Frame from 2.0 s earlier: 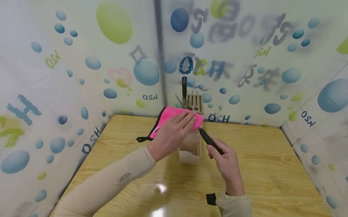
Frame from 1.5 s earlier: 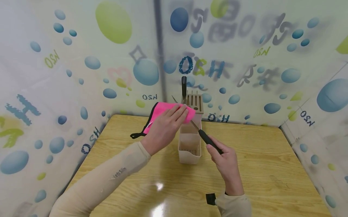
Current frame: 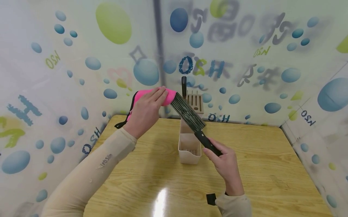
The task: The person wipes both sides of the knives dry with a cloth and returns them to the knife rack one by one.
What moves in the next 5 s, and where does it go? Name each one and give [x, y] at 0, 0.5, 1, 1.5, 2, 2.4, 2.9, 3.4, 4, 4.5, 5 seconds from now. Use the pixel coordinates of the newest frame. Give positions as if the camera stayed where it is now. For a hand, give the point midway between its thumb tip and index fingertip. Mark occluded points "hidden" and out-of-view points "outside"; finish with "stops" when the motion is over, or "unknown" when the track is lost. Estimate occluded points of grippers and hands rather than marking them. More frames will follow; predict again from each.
pink cloth with black trim: [150, 100] [148, 101] [149, 102] [151, 105] [156, 111] [161, 114] [167, 117] [172, 119] [176, 122] [176, 123] [172, 121]
striped cleaver with black handle: [195, 124] [193, 125] [188, 128] [188, 128] [188, 128] [188, 128] [189, 128] [189, 130] [190, 130] [191, 129] [192, 127]
left hand: [160, 97] [158, 98] [159, 100] [163, 105] [170, 112] [175, 115] [180, 120] [185, 125] [190, 130] [188, 131] [185, 128]
right hand: [203, 143] [198, 144] [195, 146] [194, 146] [194, 146] [196, 146] [195, 145] [195, 146] [197, 146] stops

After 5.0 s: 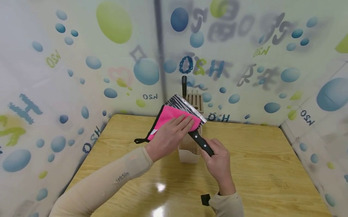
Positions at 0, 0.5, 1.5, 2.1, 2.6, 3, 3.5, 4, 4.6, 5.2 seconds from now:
pink cloth with black trim: [172, 121] [166, 114] [155, 106] [157, 106] [164, 109] [167, 112] [173, 116] [177, 121] [179, 126] [180, 134]
left hand: [185, 127] [179, 117] [167, 104] [170, 105] [177, 109] [180, 114] [187, 120] [191, 126] [193, 131] [195, 139]

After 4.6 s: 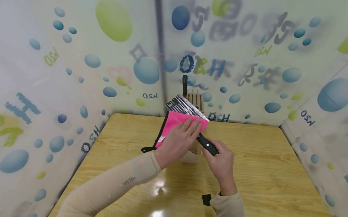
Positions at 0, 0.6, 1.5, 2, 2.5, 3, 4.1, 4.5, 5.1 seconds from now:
pink cloth with black trim: [180, 126] [181, 134] [182, 133] [181, 128] [178, 124] [174, 118] [170, 103] [174, 108] [181, 115]
striped cleaver with black handle: [195, 122] [194, 121] [195, 120] [194, 121] [194, 125] [196, 128] stops
left hand: [194, 131] [195, 139] [196, 143] [194, 136] [190, 130] [184, 121] [176, 105] [181, 111] [189, 120]

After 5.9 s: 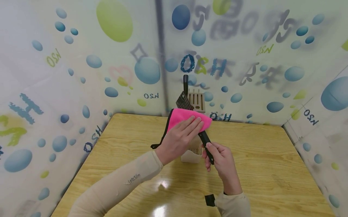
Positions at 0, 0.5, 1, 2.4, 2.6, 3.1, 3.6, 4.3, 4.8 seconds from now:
pink cloth with black trim: [187, 122] [190, 129] [191, 132] [187, 128] [185, 126] [179, 120] [174, 115] [165, 109] [161, 107]
left hand: [195, 127] [198, 135] [199, 140] [194, 133] [193, 131] [186, 124] [181, 118] [172, 110] [168, 107]

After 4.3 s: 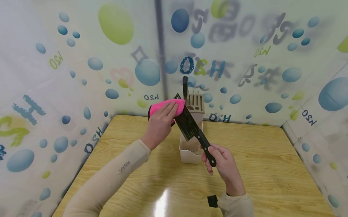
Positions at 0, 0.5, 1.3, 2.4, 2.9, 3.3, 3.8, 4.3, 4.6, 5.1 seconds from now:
pink cloth with black trim: [165, 110] [161, 108] [163, 109] [178, 121] [185, 125] [186, 128] [186, 128] [189, 133] stops
striped cleaver with black handle: [192, 128] [193, 128] [193, 128] [197, 127] [198, 125] [199, 125] stops
left hand: [172, 111] [168, 108] [169, 111] [186, 122] [192, 127] [194, 130] [193, 131] [196, 138] stops
right hand: [202, 148] [201, 149] [201, 148] [203, 146] [205, 145] [205, 144] stops

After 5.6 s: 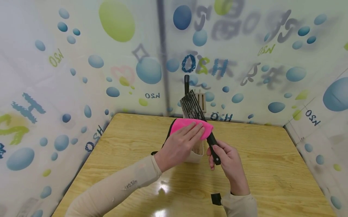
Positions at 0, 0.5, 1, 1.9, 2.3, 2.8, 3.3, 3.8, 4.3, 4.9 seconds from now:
pink cloth with black trim: [189, 131] [185, 126] [180, 120] [177, 117] [184, 124] [188, 131] [191, 136] [192, 135] [187, 132] [180, 126]
striped cleaver with black handle: [201, 124] [199, 126] [199, 128] [203, 128] [205, 123] [204, 122] [204, 121] [203, 120] [200, 121] [194, 129]
left hand: [197, 134] [193, 129] [187, 121] [183, 118] [191, 127] [197, 134] [201, 142] [203, 142] [198, 133] [190, 125]

